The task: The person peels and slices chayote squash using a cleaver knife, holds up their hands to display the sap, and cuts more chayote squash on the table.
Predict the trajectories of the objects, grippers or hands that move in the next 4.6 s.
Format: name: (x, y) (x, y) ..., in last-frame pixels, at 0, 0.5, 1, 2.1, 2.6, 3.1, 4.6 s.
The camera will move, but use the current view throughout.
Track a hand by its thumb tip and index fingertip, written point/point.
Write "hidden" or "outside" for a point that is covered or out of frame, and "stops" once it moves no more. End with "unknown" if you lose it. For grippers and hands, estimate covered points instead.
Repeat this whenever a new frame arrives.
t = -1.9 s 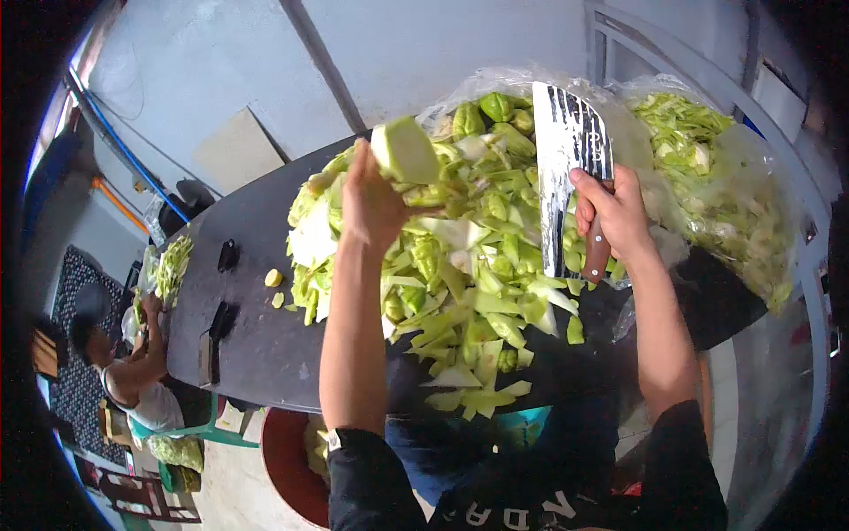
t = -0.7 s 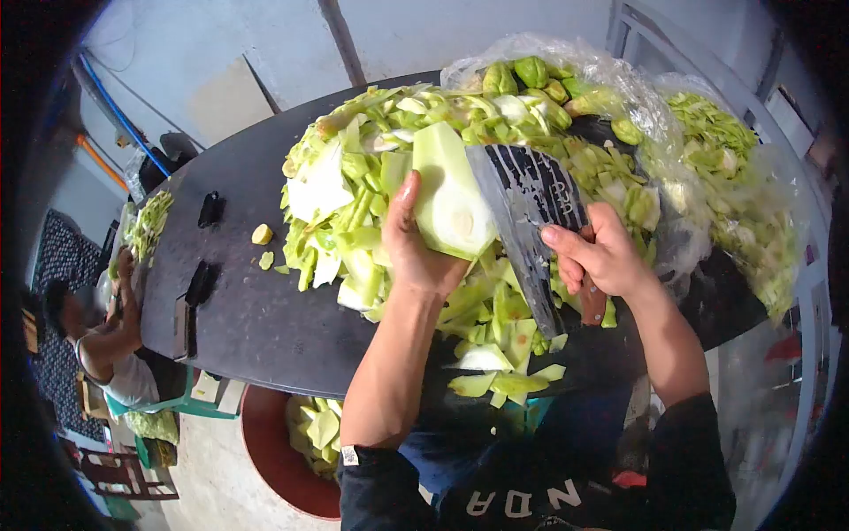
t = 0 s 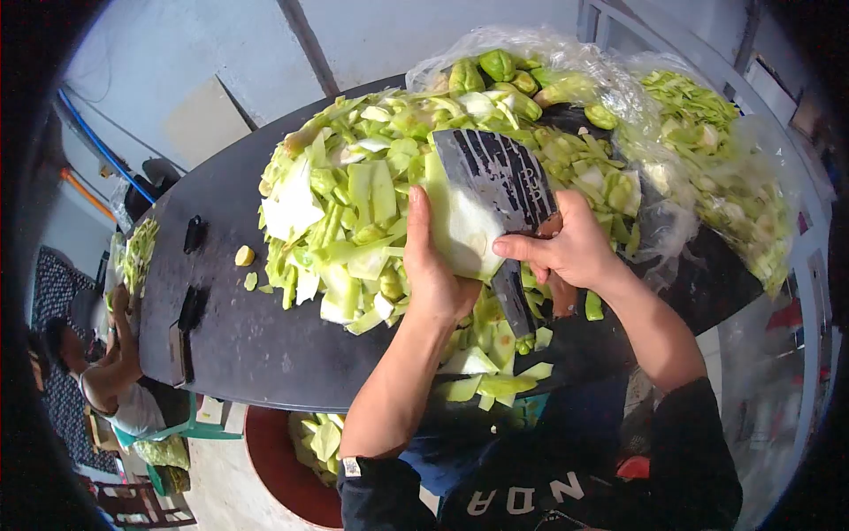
cleaver with wooden handle: (504, 192) (493, 183) (398, 213) (424, 190) (505, 167) (630, 114) (698, 159)
peeled chayote half: (460, 219) (436, 196) (360, 205) (381, 208) (396, 208) (228, 443) hidden
handful of chayote peels: (494, 372) (494, 372) (494, 372) (494, 372) (494, 372) (494, 372) (510, 346)
left hand: (413, 191)/(479, 175) (420, 180)/(403, 154) (312, 219)/(338, 176) (333, 204)/(354, 163) (337, 198)/(386, 151) (250, 423)/(216, 435) (546, 375)/(558, 317)
right hand: (498, 247)/(514, 239) (492, 240)/(504, 228) (480, 257)/(485, 247) (473, 228)/(478, 222) (523, 205)/(537, 211) (635, 133)/(644, 154) (710, 140)/(710, 156)

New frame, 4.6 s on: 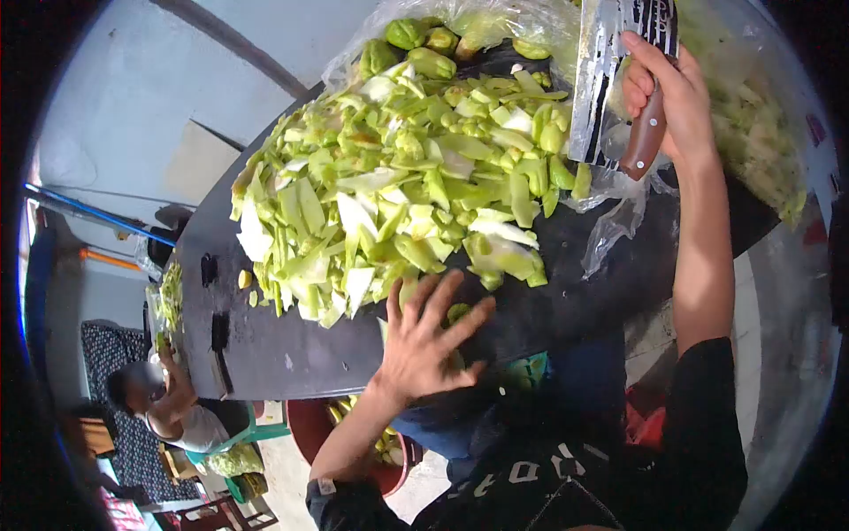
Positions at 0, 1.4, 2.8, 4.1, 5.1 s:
cleaver with wooden handle: (620, 66) (631, 27) (609, 22) (292, 281) (341, 199)
whole green chayote: (431, 64) (431, 64) (433, 38) (296, 209) (291, 212)
handful of chayote peels: (444, 325) (475, 168) hidden hidden hidden
left hand: (478, 353)/(477, 295) (507, 198)/(508, 159) (432, 66)/(439, 40) (317, 221)/(295, 200) (323, 218)/(281, 190)
right hand: (628, 35)/(638, 57) (636, 34)/(651, 57) (611, 51)/(624, 70) (332, 246)/(332, 248) (394, 193)/(381, 193)

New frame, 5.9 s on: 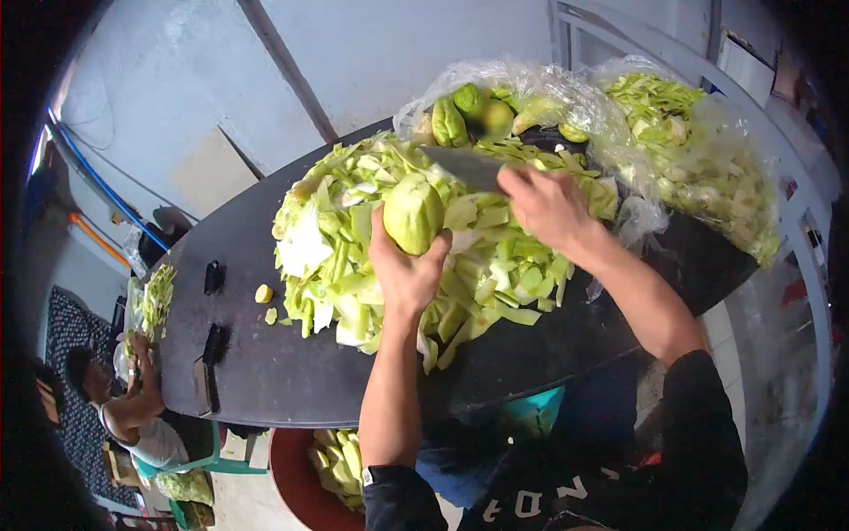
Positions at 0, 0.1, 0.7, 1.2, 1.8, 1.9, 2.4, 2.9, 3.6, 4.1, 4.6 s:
cleaver with wooden handle: (467, 167) (447, 213) (491, 154) (538, 138) (418, 295) (418, 299) (433, 268) (438, 268) (452, 215) (430, 294) (452, 231)
whole green chayote: (413, 215) (407, 226) (423, 219) (413, 239) (410, 237) (411, 238) (408, 226) (415, 223) (419, 244) (415, 235) (407, 242)
left hand: (444, 236)/(411, 202) (445, 238)/(419, 208) (449, 233)/(441, 212) (380, 223)/(417, 200) (370, 233)/(415, 210) (369, 234)/(415, 211) (375, 232)/(409, 205) (382, 230)/(421, 206) (379, 229)/(416, 205) (371, 239)/(411, 208) (365, 239)/(401, 206)
right hand: (514, 189)/(510, 184) (502, 221)/(499, 218) (523, 178)/(518, 165) (545, 163)/(541, 151) (465, 290)/(468, 290) (465, 291)/(469, 292) (482, 264)/(485, 261) (486, 256)/(483, 253) (503, 219)/(501, 217) (483, 283)/(488, 285) (495, 239)/(497, 236)

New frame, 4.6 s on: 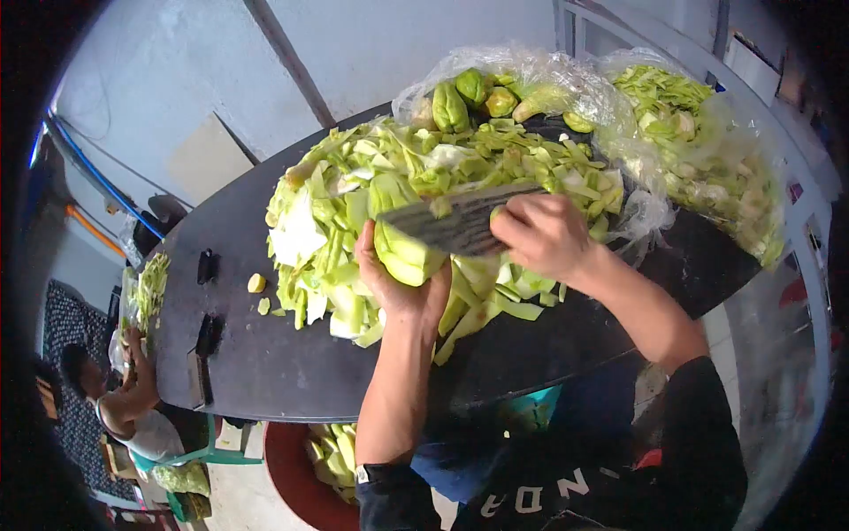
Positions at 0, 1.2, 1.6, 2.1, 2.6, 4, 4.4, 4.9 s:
cleaver with wooden handle: (454, 222) (428, 287) (448, 220) (453, 205) (453, 203) (448, 195) (474, 164) (428, 298)
whole green chayote: (405, 232) (412, 224) (406, 232) (420, 234) (426, 238) (420, 236) (429, 230) (412, 226)
left hand: (360, 229)/(399, 193) (369, 229)/(404, 202) (364, 222)/(393, 194) (374, 224)/(410, 192) (384, 225)/(424, 192) (380, 217)/(410, 193) (387, 215)/(424, 190) (374, 218)/(419, 198)
right hand: (500, 230)/(502, 228) (481, 277)/(484, 278) (495, 230)/(496, 228) (507, 214)/(502, 209) (509, 210)/(507, 205) (495, 218)/(493, 210) (515, 193)/(508, 180) (477, 295)/(483, 290)

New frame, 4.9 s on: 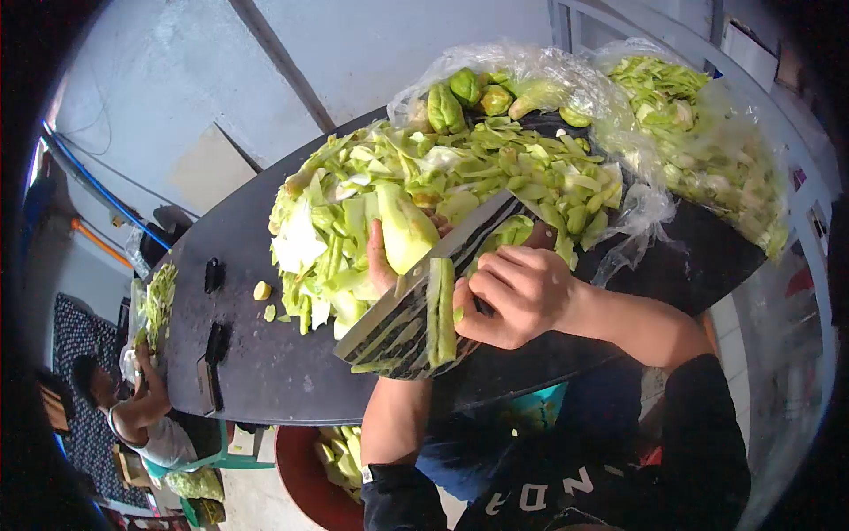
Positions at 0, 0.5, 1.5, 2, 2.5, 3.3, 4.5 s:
cleaver with wooden handle: (422, 303) (428, 259) (425, 310) (422, 278) (439, 196) (418, 303) (442, 222)
whole green chayote: (406, 231) (404, 227) (408, 238) (403, 228) (430, 250) (399, 248) (419, 249)
left hand: (368, 225)/(412, 204) (366, 224)/(401, 200) (363, 226)/(414, 212) (368, 233)/(408, 207) (386, 234)/(429, 205) (360, 241)/(394, 214) (377, 238)/(415, 191)
right hand: (470, 298)/(476, 293) (484, 241)/(485, 236) (472, 303)/(478, 299) (482, 270)/(480, 264) (500, 211)/(496, 202) (463, 293)/(469, 288) (492, 226)/(490, 222)

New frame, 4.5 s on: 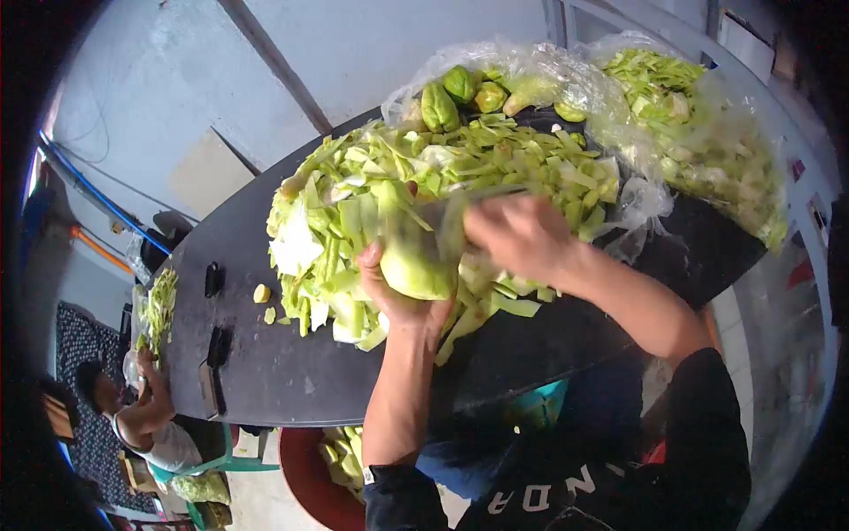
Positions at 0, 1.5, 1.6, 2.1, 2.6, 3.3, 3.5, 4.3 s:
cleaver with wooden handle: (435, 222) (431, 209) (443, 228) (443, 228) (454, 211) (426, 266) (416, 291) (436, 257)
whole green chayote: (413, 250) (396, 244) (400, 245) (412, 247) (404, 244) (395, 239) (398, 243) (398, 225)
left hand: (370, 239)/(408, 191) (351, 233)/(382, 205) (355, 232)/(388, 203) (367, 230)/(403, 205) (362, 227)/(397, 200) (358, 233)/(397, 209) (360, 232)/(396, 210) (366, 229)/(397, 198)
right hand: (485, 224)/(483, 220) (489, 226)/(488, 221) (494, 231)/(492, 228) (495, 242)/(495, 239) (503, 216)/(495, 209) (481, 258)/(479, 251) (467, 280)/(469, 275) (488, 247)/(487, 242)

